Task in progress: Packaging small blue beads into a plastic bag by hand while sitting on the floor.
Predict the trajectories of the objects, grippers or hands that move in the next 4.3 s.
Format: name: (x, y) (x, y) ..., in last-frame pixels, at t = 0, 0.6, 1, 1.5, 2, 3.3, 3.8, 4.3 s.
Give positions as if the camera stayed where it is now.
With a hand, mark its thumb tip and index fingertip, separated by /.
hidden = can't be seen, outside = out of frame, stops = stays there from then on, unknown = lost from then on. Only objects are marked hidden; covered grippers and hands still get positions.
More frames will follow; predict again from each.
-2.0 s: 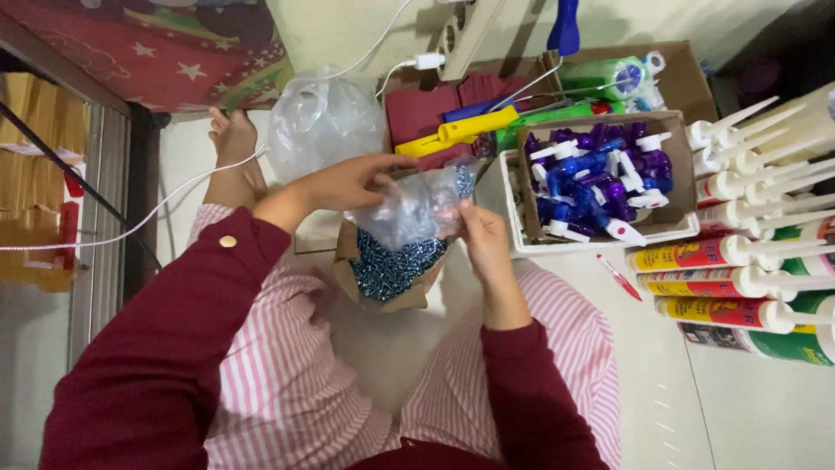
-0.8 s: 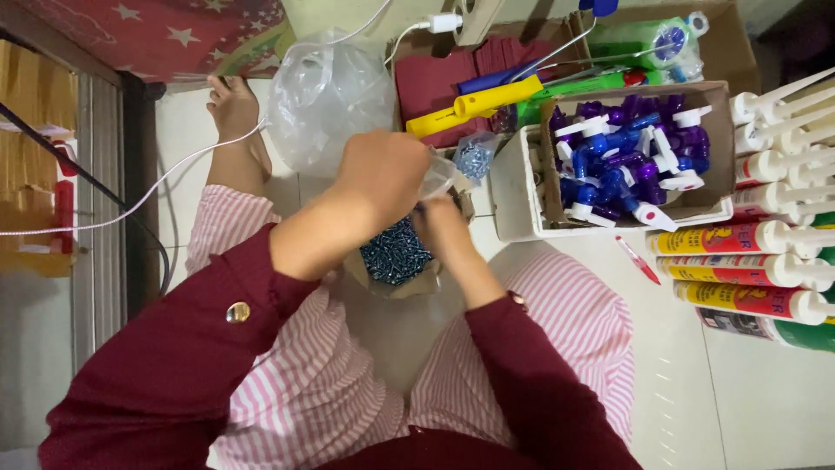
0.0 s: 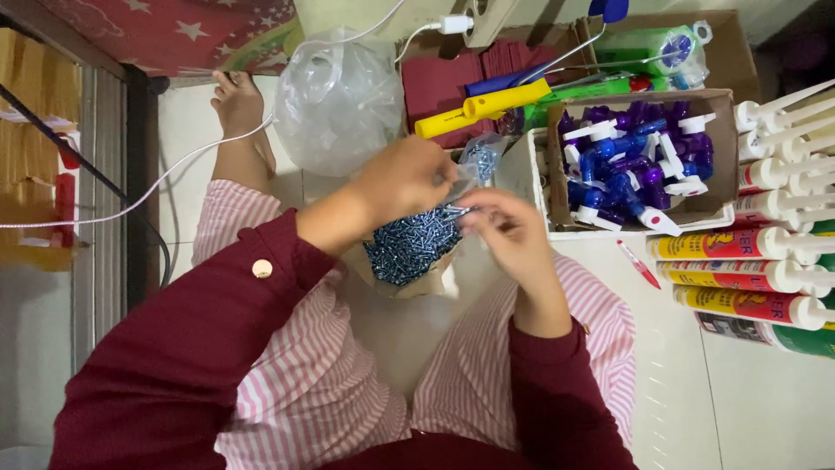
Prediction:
small clear plastic bag: (461, 183) (455, 207) (432, 175) (426, 176) (439, 178) (437, 178) stops
left hand: (457, 187)/(456, 182) (455, 211)/(451, 199) (411, 169)/(425, 165) (399, 171)/(416, 163) (416, 170)/(433, 160) (416, 175)/(435, 159) (413, 179)/(432, 163) (413, 178)/(429, 164)
right hand: (464, 218)/(460, 202) (473, 200)/(469, 185) (451, 193)/(448, 189) (427, 219)/(422, 205) (426, 220)/(419, 216) (423, 216)/(421, 211) (434, 225)/(424, 218) (433, 235)/(424, 234)

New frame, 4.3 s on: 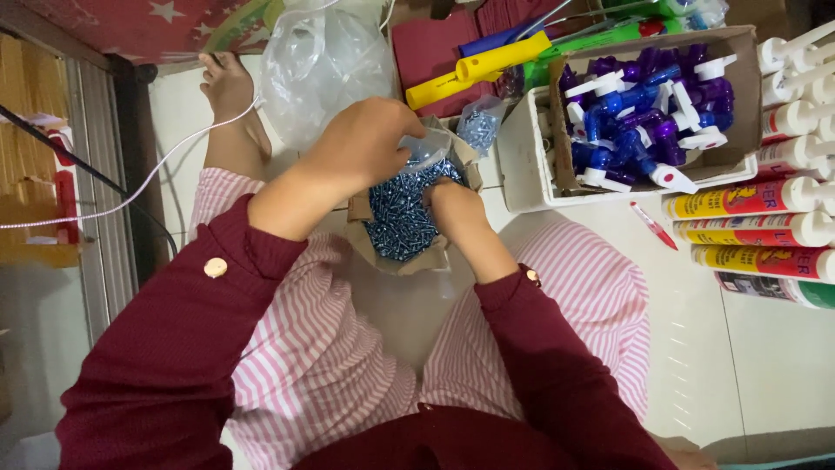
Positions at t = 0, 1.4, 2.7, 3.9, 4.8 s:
left hand: (406, 148)/(422, 132) (409, 145)/(412, 131) (418, 160)/(424, 136) (411, 157)/(414, 125) (427, 167)/(429, 136)
right hand: (435, 207)/(426, 208) (433, 203)/(424, 201) (435, 152)/(434, 143) (431, 223)/(421, 211) (420, 161)/(418, 154)

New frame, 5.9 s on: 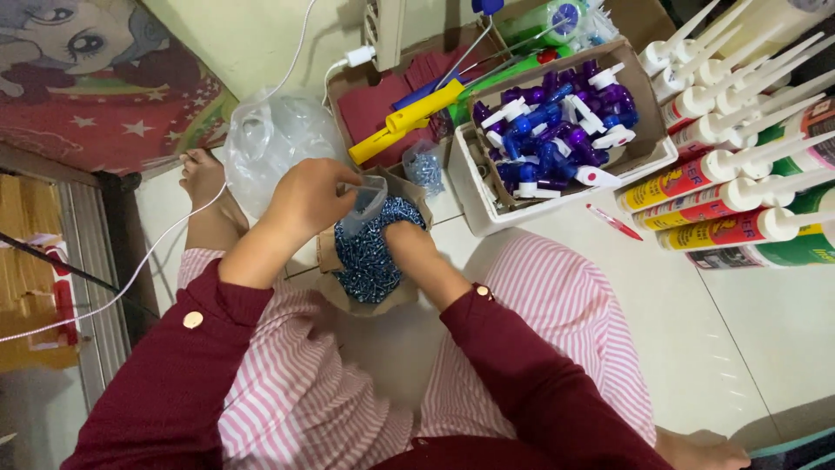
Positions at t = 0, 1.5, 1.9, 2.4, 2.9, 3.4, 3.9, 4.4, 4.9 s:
left hand: (351, 190)/(361, 181) (350, 195)/(367, 181) (342, 192)/(359, 182) (344, 192)/(359, 180) (343, 194)/(358, 182) (363, 204)/(380, 186) (362, 205)/(375, 186) (343, 195)/(360, 178) (343, 196)/(359, 178)
right hand: (398, 240)/(394, 247) (397, 189)/(403, 187) (387, 259)/(389, 236) (394, 244)/(390, 251) (386, 226)/(377, 223) (378, 201)/(373, 186) (398, 198)/(377, 176) (408, 214)/(391, 208) (388, 252)/(388, 253)

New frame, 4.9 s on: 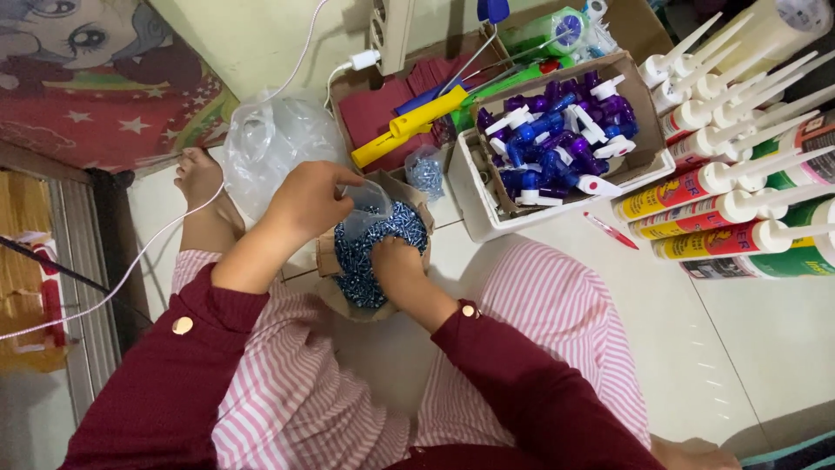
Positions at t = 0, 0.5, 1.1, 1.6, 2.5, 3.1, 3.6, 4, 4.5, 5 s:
right hand: (386, 255)/(386, 256) (382, 233)/(383, 227) (390, 207)/(376, 193) (386, 259)/(385, 257) (372, 213)/(367, 195) (392, 261)/(391, 262) (397, 252)/(387, 258) (375, 210)/(372, 199) (388, 284)/(391, 237) (391, 241)/(382, 237)

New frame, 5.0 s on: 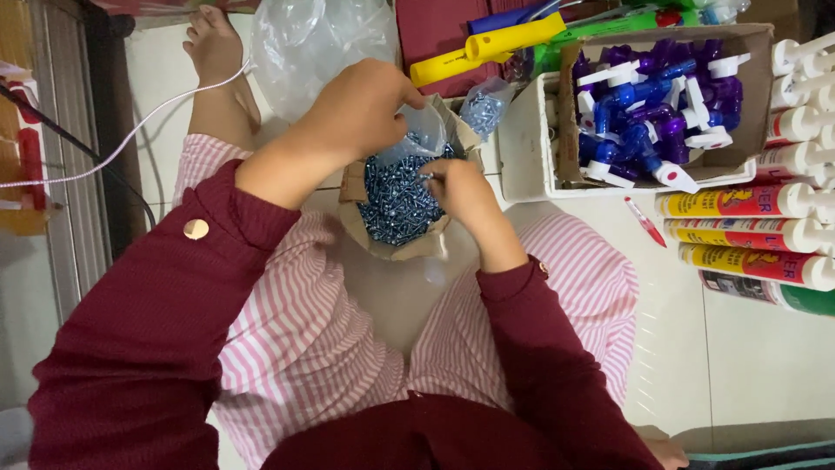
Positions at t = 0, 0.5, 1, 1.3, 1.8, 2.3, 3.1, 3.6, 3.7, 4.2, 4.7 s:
right hand: (429, 183)/(420, 176) (438, 173)/(428, 161) (440, 140)/(454, 93) (415, 219)/(430, 181) (433, 195)/(420, 198) (450, 171)/(448, 163) (473, 123)/(462, 123) (432, 201)/(425, 204) (439, 199)/(436, 197) (417, 188)/(415, 188) (410, 191)/(412, 201)

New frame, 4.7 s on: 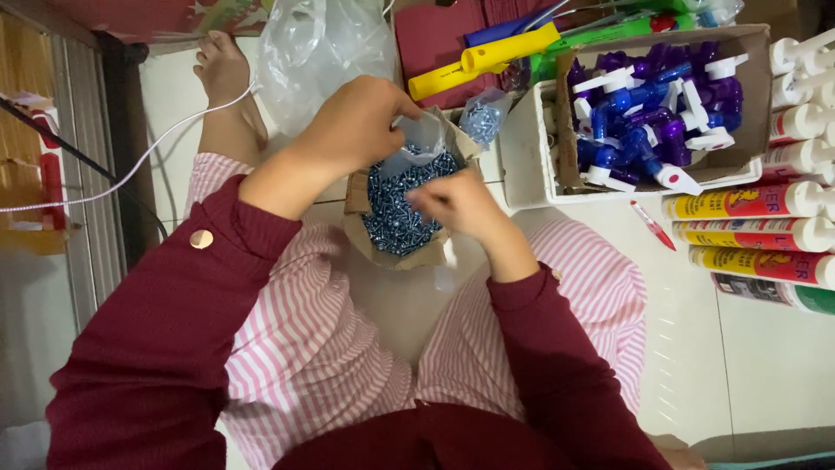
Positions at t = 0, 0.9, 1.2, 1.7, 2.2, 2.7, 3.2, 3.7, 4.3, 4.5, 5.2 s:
left hand: (391, 128)/(422, 118) (393, 128)/(419, 116) (400, 136)/(431, 133) (396, 128)/(425, 113) (390, 130)/(420, 116) (400, 136)/(432, 125) (409, 124)/(419, 114) (398, 128)/(422, 108) (402, 140)/(438, 121) (406, 132)/(428, 107) (399, 130)/(423, 108)
right hand: (408, 200)/(411, 210) (426, 185)/(421, 180) (427, 157)/(423, 152) (406, 226)/(427, 177) (442, 213)/(424, 207) (430, 156)/(439, 138) (424, 214)/(430, 189) (438, 209)/(429, 214) (447, 146)/(446, 145) (427, 188)/(434, 182) (424, 209)/(416, 203)

